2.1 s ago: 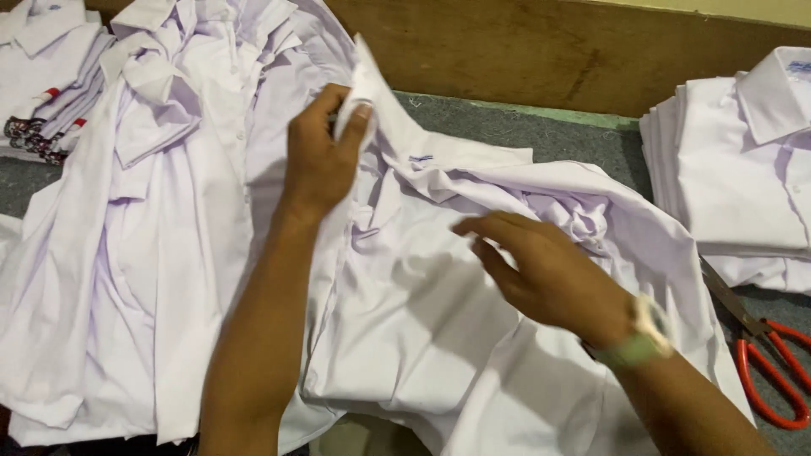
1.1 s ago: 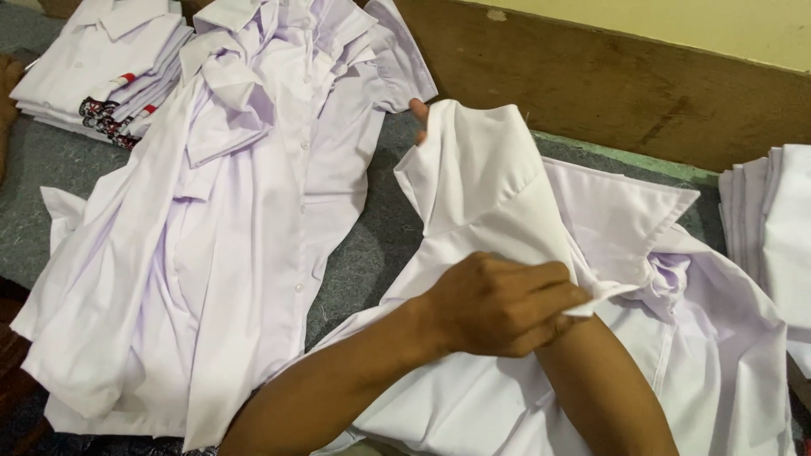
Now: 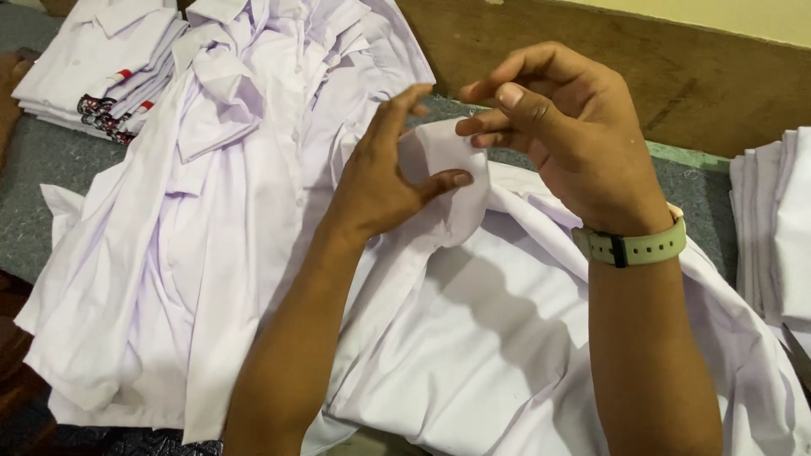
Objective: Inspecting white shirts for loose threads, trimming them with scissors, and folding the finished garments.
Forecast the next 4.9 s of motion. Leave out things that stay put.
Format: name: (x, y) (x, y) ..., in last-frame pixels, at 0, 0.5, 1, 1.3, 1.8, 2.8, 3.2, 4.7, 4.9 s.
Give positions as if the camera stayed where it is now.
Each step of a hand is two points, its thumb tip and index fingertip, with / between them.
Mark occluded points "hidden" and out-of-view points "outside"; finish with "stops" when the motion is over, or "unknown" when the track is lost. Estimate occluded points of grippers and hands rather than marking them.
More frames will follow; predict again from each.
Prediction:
white short-sleeved shirt: (513, 304) (518, 308) (518, 308) (516, 307) (522, 311) (518, 313) (517, 312) (502, 291) (501, 293)
left hand: (471, 188)/(426, 85) (414, 129)/(433, 121) (412, 149)/(424, 134) (393, 122)/(413, 124) (394, 199)/(430, 102) (413, 152)/(410, 153) (412, 144)/(411, 135) (316, 107)/(317, 112) (316, 122)/(319, 118)
right hand: (507, 102)/(502, 81) (464, 168)/(466, 165) (509, 140)/(503, 163) (499, 143)/(484, 173) (471, 147)/(473, 143) (517, 104)/(515, 101) (557, 97)/(517, 89) (568, 156)/(562, 150) (576, 164)/(569, 163)

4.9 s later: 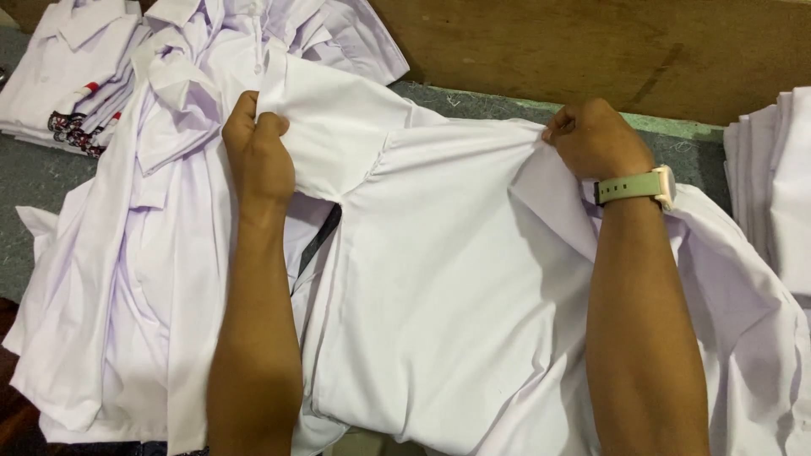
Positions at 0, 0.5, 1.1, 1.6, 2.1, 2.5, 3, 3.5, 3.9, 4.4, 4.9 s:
white short-sleeved shirt: (488, 279) (508, 295) (507, 293) (526, 301) (541, 302) (545, 306) (542, 308) (547, 316) (555, 318) (553, 307) (551, 302)
left hand: (281, 117)/(285, 112) (321, 112)/(332, 88) (294, 92)/(304, 111) (454, 199)/(446, 161) (444, 177)/(458, 160) (492, 213)/(493, 193) (485, 225)/(468, 172) (485, 245)/(466, 169) (610, 243)/(622, 219) (665, 208)/(633, 201) (687, 227)/(701, 205)
right hand: (559, 140)/(553, 140) (424, 154)/(428, 103) (445, 137)/(453, 156) (504, 105)/(493, 94) (564, 64)/(559, 58) (543, 222)/(543, 211) (583, 203)/(586, 202) (584, 217)/(582, 204) (706, 236)/(747, 198) outside/(780, 203) (710, 251)/(696, 230)

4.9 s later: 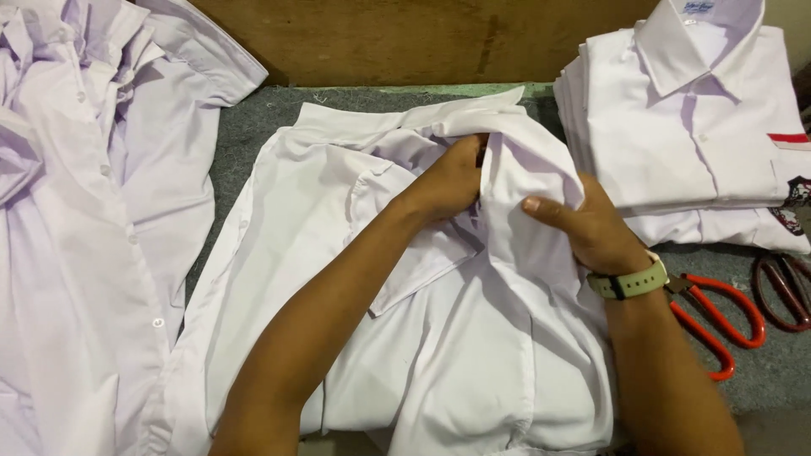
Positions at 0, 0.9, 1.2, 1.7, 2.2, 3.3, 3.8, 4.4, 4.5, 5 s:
left hand: (514, 189)/(523, 166) (511, 176)/(497, 172) (511, 144)/(502, 143) (560, 170)/(608, 106) (508, 159)/(517, 165) (495, 149)/(540, 58) (512, 109)/(502, 103) (529, 132)/(498, 119) (510, 149)/(500, 128) (523, 134)/(515, 111)
right hand: (531, 207)/(520, 191) (594, 172)/(575, 201) (575, 155)/(572, 175) (527, 186)/(581, 116) (614, 167)/(581, 213) (599, 160)/(604, 153) (616, 146)/(621, 139) (591, 157)/(575, 178) (608, 156)/(577, 176) (625, 150)/(603, 196)

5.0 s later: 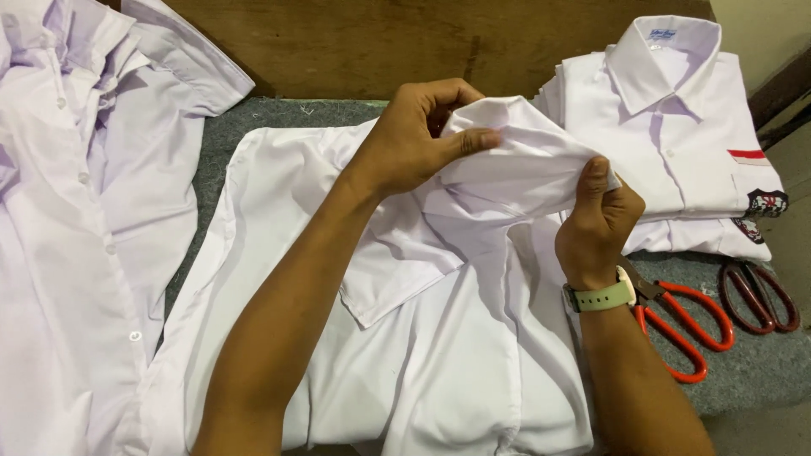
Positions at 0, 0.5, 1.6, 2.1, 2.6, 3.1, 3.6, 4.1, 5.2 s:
white short-sleeved shirt: (405, 285) (406, 286) (417, 288) (411, 291) (430, 296) (413, 291) (390, 292) (387, 295) (366, 298)
left hand: (502, 147)/(494, 126) (527, 145)/(543, 114) (456, 141)/(448, 95) (505, 151)/(512, 142) (384, 90)/(411, 117) (342, 181)/(327, 135) (326, 249)/(348, 189) (358, 279)/(385, 259) (346, 243)/(341, 246)
right hand: (597, 163)/(579, 206) (553, 163)/(573, 157) (690, 146)/(648, 176) (597, 203)/(574, 161) (425, 272)/(419, 267) (450, 279)/(461, 249) (534, 279)/(510, 258) (400, 357)/(406, 243) (524, 249)/(514, 205)

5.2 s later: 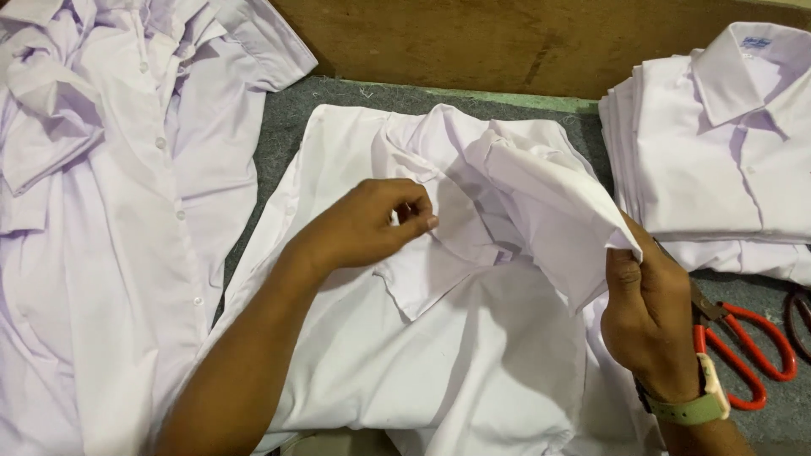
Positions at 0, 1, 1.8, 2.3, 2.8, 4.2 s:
white short-sleeved shirt: (444, 279) (450, 285) (460, 280) (460, 280) (453, 272) (452, 269)
red-handled scissors: (711, 312) (711, 312) (711, 312) (719, 326) (647, 316) (449, 268)
left hand: (428, 224)/(421, 227) (427, 227)/(440, 181) (377, 278)/(369, 256) (373, 274)/(366, 273) (374, 269)/(365, 271) (370, 264)/(368, 268)
right hand: (617, 247)/(606, 204) (497, 317)/(476, 273) (742, 357)/(761, 334) (723, 366)/(746, 318) (630, 372)/(624, 286) (478, 294)/(458, 260)

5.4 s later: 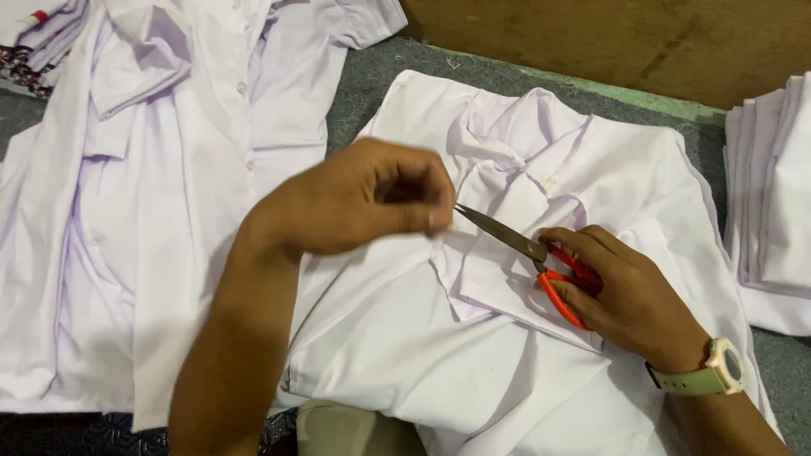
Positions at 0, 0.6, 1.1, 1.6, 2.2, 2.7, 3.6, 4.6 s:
red-handled scissors: (539, 253) (546, 242) (512, 285) (594, 225) (595, 216) (640, 227) (655, 200) (590, 205)
left hand: (442, 241)/(440, 240) (307, 450)/(322, 406) (467, 201)/(480, 199) (452, 263)/(456, 253) (466, 236)/(466, 241) (467, 212)/(486, 206) (489, 223)/(503, 201) (496, 192)/(505, 172)
right hand: (557, 291)/(543, 239) (559, 284)/(557, 219) (521, 318)/(516, 255) (586, 276)/(603, 203) (589, 267)/(611, 194) (611, 263)/(661, 198) (616, 232)/(677, 183) (578, 255)/(603, 192)

